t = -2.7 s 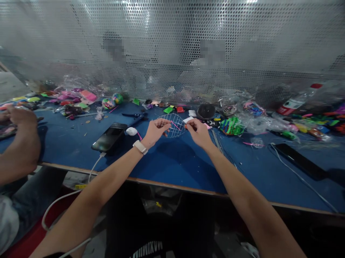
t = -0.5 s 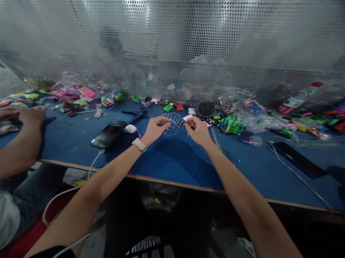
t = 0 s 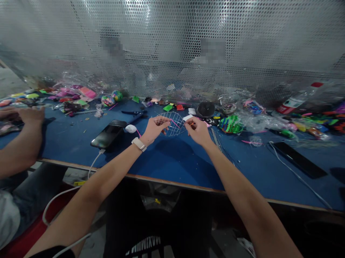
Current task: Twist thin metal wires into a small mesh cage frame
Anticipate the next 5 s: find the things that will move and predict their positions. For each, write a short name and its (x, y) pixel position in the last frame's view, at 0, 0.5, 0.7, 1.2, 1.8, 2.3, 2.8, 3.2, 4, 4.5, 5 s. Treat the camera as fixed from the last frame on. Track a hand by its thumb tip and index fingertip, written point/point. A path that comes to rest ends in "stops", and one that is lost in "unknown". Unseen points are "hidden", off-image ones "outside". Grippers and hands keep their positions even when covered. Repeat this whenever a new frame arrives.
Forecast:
left hand: (172, 123)/(170, 123) (173, 123)/(171, 123) (173, 123)/(171, 123) (174, 124)/(172, 124) (174, 126)/(173, 125) (173, 127)/(172, 128) (172, 125)/(171, 125) (171, 123)/(170, 123) (173, 123)/(172, 123) (166, 117)/(164, 110) (173, 125)/(173, 122)
right hand: (184, 125)/(186, 125) (185, 125)/(186, 125) (185, 125)/(186, 125) (185, 124)/(186, 125) (183, 124)/(181, 123) (180, 128)/(177, 125) (182, 126)/(181, 129) (184, 126)/(184, 129) (182, 123)/(186, 129) (184, 120)/(185, 125) (179, 124)/(179, 126)

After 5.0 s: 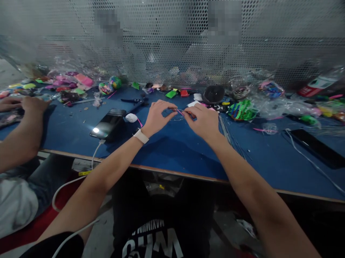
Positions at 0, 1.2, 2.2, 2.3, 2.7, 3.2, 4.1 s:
round wire mesh frame with pink strip: (177, 115) (178, 120) (178, 122) (178, 123) (178, 127) stops
left hand: (177, 112)/(177, 110) (178, 116)/(182, 115) (179, 116)/(179, 107) (179, 117)/(178, 103) (178, 118)/(178, 105) (179, 117)/(180, 107) (177, 119)/(178, 113)
right hand: (183, 111)/(183, 114) (190, 115)/(189, 120) (191, 116)/(192, 119) (191, 116)/(191, 119) (190, 117)/(192, 120) (190, 114)/(189, 118) (190, 113)/(189, 116)

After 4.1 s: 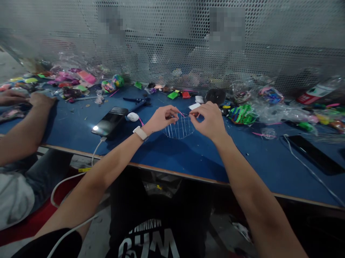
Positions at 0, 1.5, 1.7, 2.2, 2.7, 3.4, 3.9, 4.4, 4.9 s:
right hand: (191, 114)/(190, 117) (188, 116)/(187, 117) (188, 116)/(188, 118) (184, 117)/(187, 120) (184, 117)/(189, 121) (181, 117)/(183, 110) (184, 115)/(189, 110) (184, 115)/(189, 112) (182, 116)/(188, 110)

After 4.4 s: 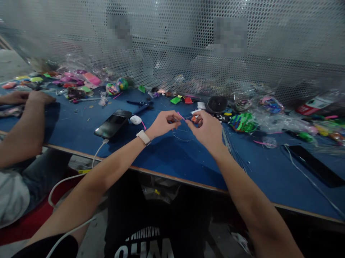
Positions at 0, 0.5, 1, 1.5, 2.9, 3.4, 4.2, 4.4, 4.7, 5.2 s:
round wire mesh frame with pink strip: (184, 130) (184, 131) (185, 132) (185, 139) (183, 133) (181, 135) (179, 137) stops
left hand: (182, 124)/(181, 122) (182, 123)/(182, 121) (184, 124)/(184, 119) (183, 128)/(183, 114) (183, 119)/(183, 115) (184, 120)/(183, 116) (184, 120)/(182, 117) (183, 119)/(182, 116) (182, 118)/(181, 114) (182, 120)/(180, 117)
right hand: (187, 120)/(192, 117) (185, 121)/(191, 115) (186, 121)/(189, 116) (185, 131)/(186, 130) (185, 121)/(186, 124) (183, 122)/(186, 125) (180, 123)/(183, 123) stops

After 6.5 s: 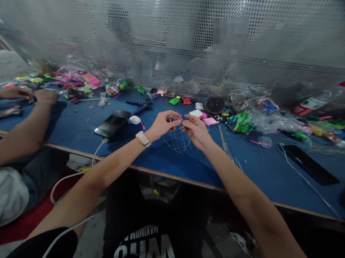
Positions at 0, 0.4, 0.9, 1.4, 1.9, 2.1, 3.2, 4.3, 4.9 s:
round wire mesh frame with pink strip: (177, 137) (177, 137) (178, 137) (178, 139) (177, 139) (177, 140) (173, 120) (174, 122) (177, 120)
left hand: (183, 121)/(181, 118) (182, 121)/(180, 116) (181, 122)/(178, 113) (182, 124)/(180, 114) (183, 123)/(179, 113) (183, 122)/(179, 112) (168, 105)/(160, 104) (170, 108)/(166, 108) (174, 107)/(169, 108)
right hand: (180, 122)/(185, 116) (181, 122)/(184, 116) (180, 123)/(182, 116) (182, 126)/(182, 117) (182, 124)/(182, 118) (186, 122)/(183, 117) (186, 122)/(188, 117) (186, 123)/(187, 116) (188, 117)/(189, 118)

